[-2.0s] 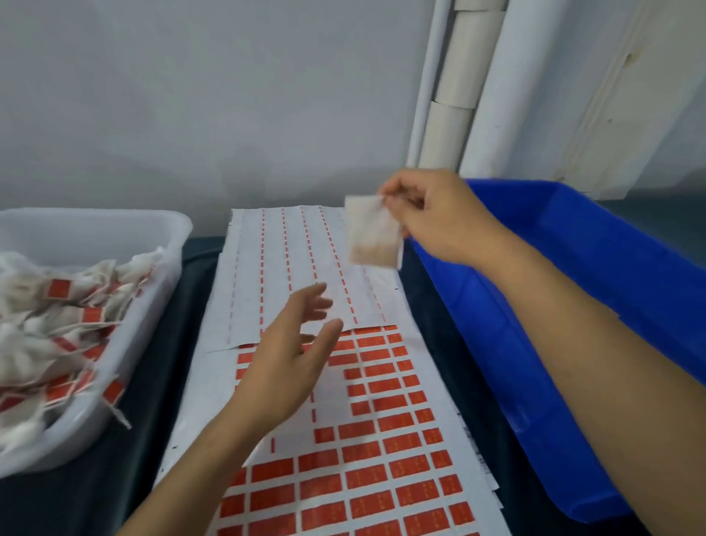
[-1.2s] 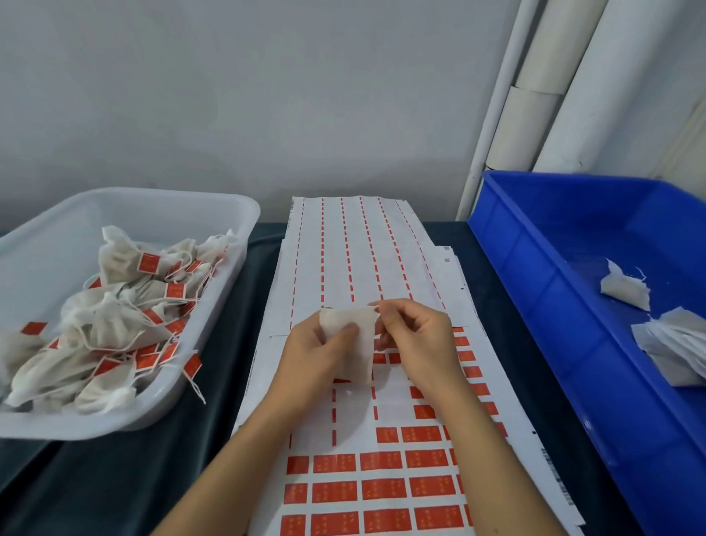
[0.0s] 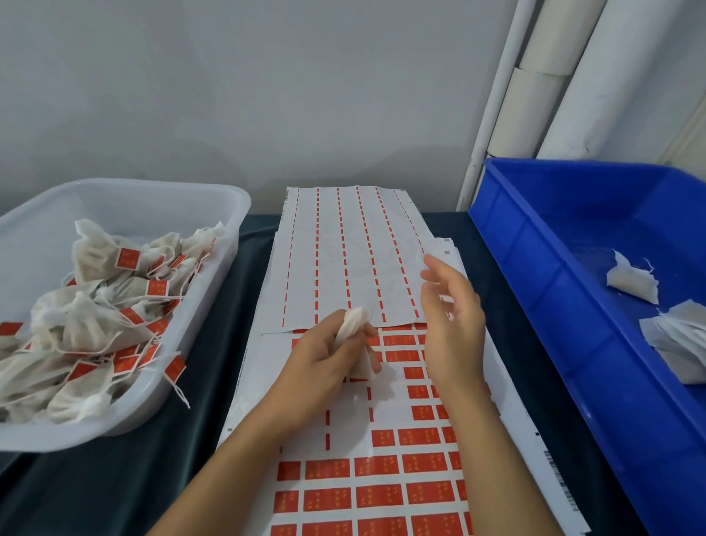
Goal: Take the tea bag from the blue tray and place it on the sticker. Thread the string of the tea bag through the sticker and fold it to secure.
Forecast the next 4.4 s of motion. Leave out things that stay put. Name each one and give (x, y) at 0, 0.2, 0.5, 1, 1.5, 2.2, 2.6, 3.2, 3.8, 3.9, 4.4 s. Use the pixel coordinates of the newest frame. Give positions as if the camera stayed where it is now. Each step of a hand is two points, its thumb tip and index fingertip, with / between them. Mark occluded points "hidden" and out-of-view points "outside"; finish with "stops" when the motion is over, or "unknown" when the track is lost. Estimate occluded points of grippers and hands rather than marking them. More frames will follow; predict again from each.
white tea bag with string: (356, 337) (357, 344) (360, 349) (365, 345) (335, 323) (350, 344) (360, 345) (351, 334) stops
left hand: (364, 329)/(377, 338) (367, 329)/(384, 339) (347, 318)/(369, 343) (365, 327)/(389, 355) (336, 300)/(362, 300) (371, 335)/(373, 344) (371, 335)/(376, 341) (361, 319)/(365, 323) (359, 317)/(370, 337) (364, 317)/(372, 346) (356, 310)/(368, 344)
right hand: (420, 279)/(415, 256) (369, 304)/(364, 292) (381, 307)/(373, 305) (393, 300)/(387, 297) (359, 321)/(360, 322) (362, 314)/(367, 322) (374, 309)/(370, 317) (365, 312)/(355, 327) (364, 318)/(360, 314) (369, 316)/(365, 313) (364, 327)/(356, 315)

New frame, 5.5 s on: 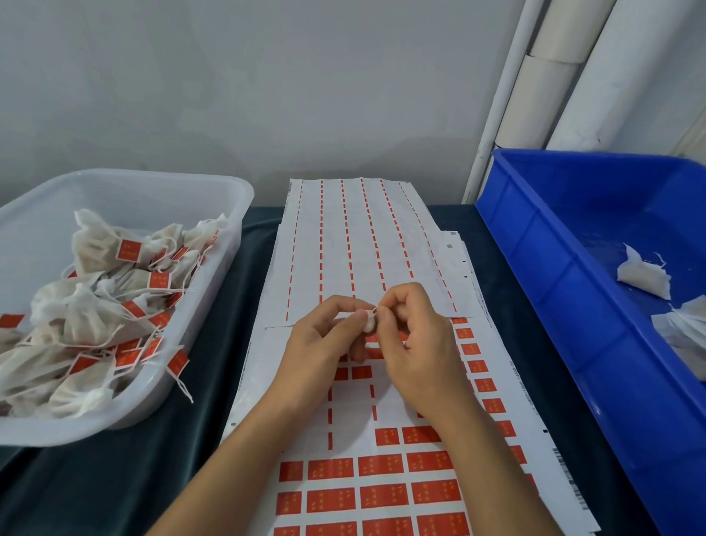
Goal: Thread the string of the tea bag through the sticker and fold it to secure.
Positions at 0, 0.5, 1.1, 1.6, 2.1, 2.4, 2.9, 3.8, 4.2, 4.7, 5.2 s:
white tea bag with string: (367, 324) (375, 326) (382, 328) (353, 341) hidden hidden hidden hidden hidden hidden hidden
left hand: (366, 310)/(378, 316) (370, 315)/(383, 319) (378, 320)/(387, 348) (362, 317)/(372, 333) (357, 309)/(374, 327) (361, 308)/(379, 319) (329, 288)/(347, 303) (312, 287)/(332, 295) (307, 288)/(329, 295) (319, 290)/(337, 295) (322, 289)/(340, 294)
right hand: (379, 305)/(381, 307) (398, 301)/(407, 301) (407, 301)/(415, 300) (402, 299)/(400, 295) (415, 288)/(402, 282) (416, 286)/(400, 281) (360, 328)/(360, 327) (351, 342)/(365, 315) (326, 364)/(368, 334) (327, 370)/(362, 343) (326, 375)/(357, 356)

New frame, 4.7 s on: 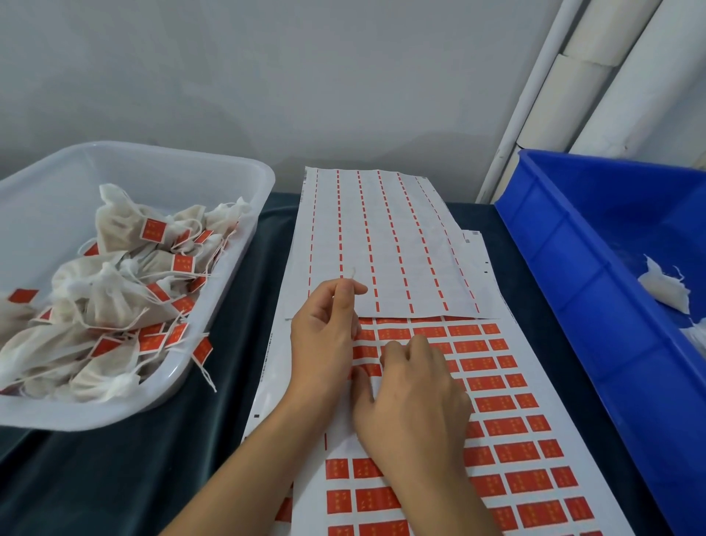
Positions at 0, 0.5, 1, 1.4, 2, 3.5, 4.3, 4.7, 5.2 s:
left hand: (346, 283)/(363, 289) (349, 282)/(367, 289) (352, 279)/(371, 287) (340, 276)/(363, 284) (339, 278)/(362, 289) (319, 276)/(343, 279) stops
right hand: (348, 365)/(382, 339) (346, 370)/(376, 352) (355, 375)/(374, 378) (367, 360)/(375, 382) (348, 372)/(372, 372) (343, 379)/(365, 368) (353, 357)/(363, 347) (351, 353)/(360, 339) (344, 356)/(367, 345)

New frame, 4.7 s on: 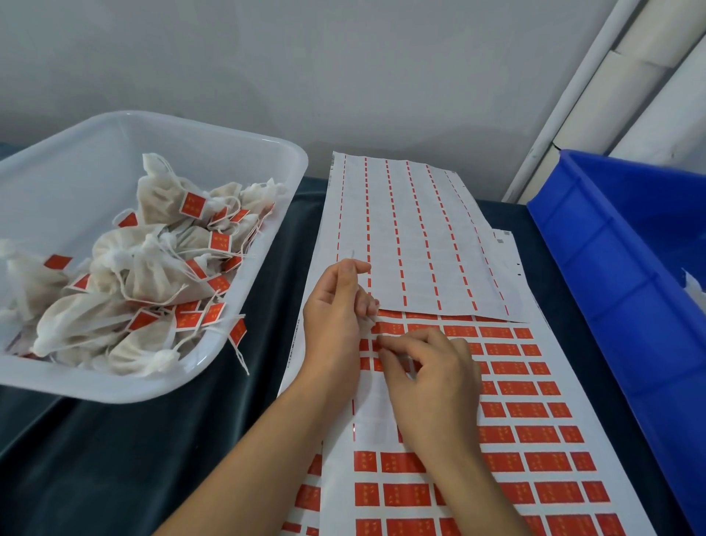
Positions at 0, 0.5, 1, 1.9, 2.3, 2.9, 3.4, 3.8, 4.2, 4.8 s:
small red sticker: hidden hidden hidden hidden hidden (422, 303) (464, 291) (451, 299) stops
left hand: (349, 264)/(374, 269) (354, 266)/(378, 272) (352, 266)/(378, 271) (326, 252)/(350, 257) (317, 249)/(341, 250) (345, 251)/(366, 250) (417, 287)/(434, 294) (427, 297)/(446, 303) (433, 303)/(455, 307) (435, 303)/(454, 303)
right hand: (380, 345)/(388, 332) (372, 348)/(394, 339) (381, 345)/(394, 332) (364, 351)/(377, 335) (350, 354)/(360, 338) (429, 300)/(456, 283) (472, 295)/(473, 292) (454, 307)/(437, 300) (454, 305)/(440, 301) (449, 302)/(436, 304)

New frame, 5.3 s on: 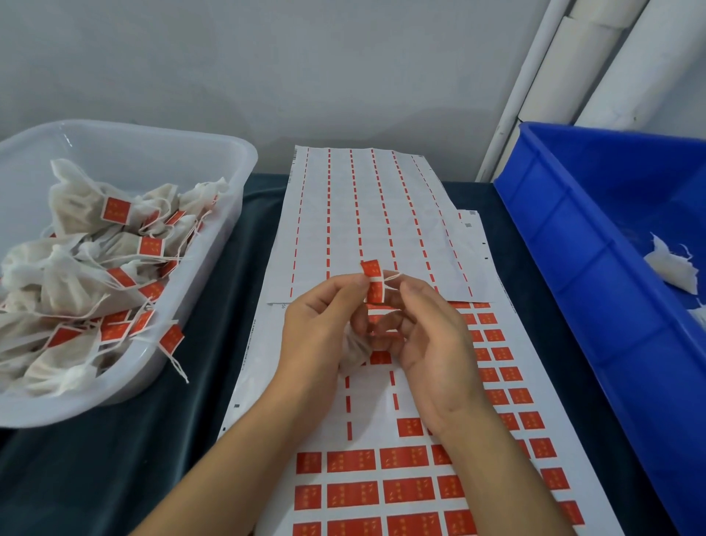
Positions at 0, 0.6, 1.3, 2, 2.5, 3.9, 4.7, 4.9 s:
white tea bag with string: (353, 349) (362, 353) (362, 353) hidden hidden hidden hidden (339, 363)
small red sticker: (374, 282) (382, 286) (380, 286) (396, 291) (387, 287) (399, 312) (400, 314) (390, 316)
left hand: (369, 281)/(389, 289) (376, 286)/(389, 295) (375, 285)/(388, 293) (377, 290)/(382, 278) (383, 292)/(387, 279) (390, 302)/(391, 299) (392, 301)/(393, 303) (382, 302)/(388, 313)
right hand: (405, 284)/(376, 276) (404, 286)/(388, 285) (407, 286)/(396, 273) (406, 285)/(401, 287) (396, 288)/(391, 290) (408, 288)/(403, 291) (412, 292)/(404, 295) (407, 294)/(399, 299)

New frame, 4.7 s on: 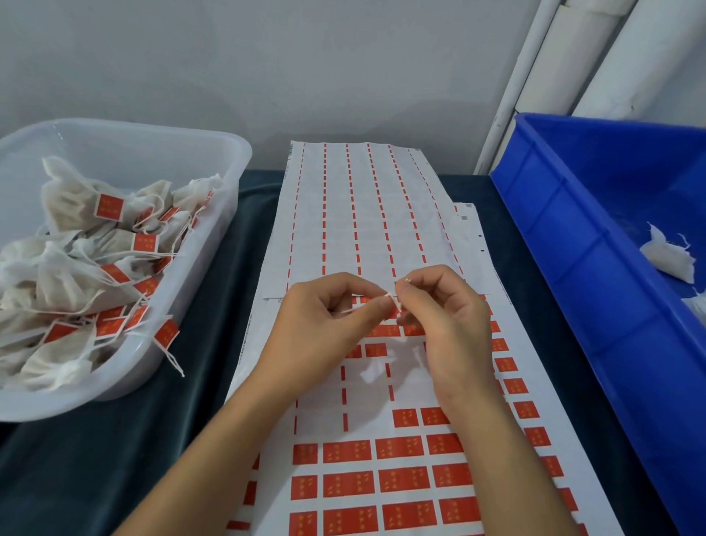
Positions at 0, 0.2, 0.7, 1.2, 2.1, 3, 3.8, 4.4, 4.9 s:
white tea bag with string: hidden (333, 356) (331, 359) (331, 359) (329, 359) (339, 356) hidden hidden (343, 336)
small red sticker: (394, 306) (384, 309) (382, 310) (381, 310) (372, 304) (380, 304) (376, 301) (380, 301) (386, 298)
left hand: (385, 293)/(387, 295) (376, 295)/(382, 306) (374, 298)/(382, 310) (372, 300)/(382, 311) (362, 296)/(373, 306) (370, 296)/(374, 310) (369, 299)/(376, 313) (375, 298)/(378, 312) (364, 305)/(352, 310)
right hand: (405, 284)/(398, 288) (401, 287)/(393, 291) (399, 286)/(392, 292) (397, 287)/(391, 292) (373, 304)/(375, 284) (385, 290)/(378, 297) (380, 299)/(374, 309) (385, 299)/(379, 311) (392, 284)/(397, 280)

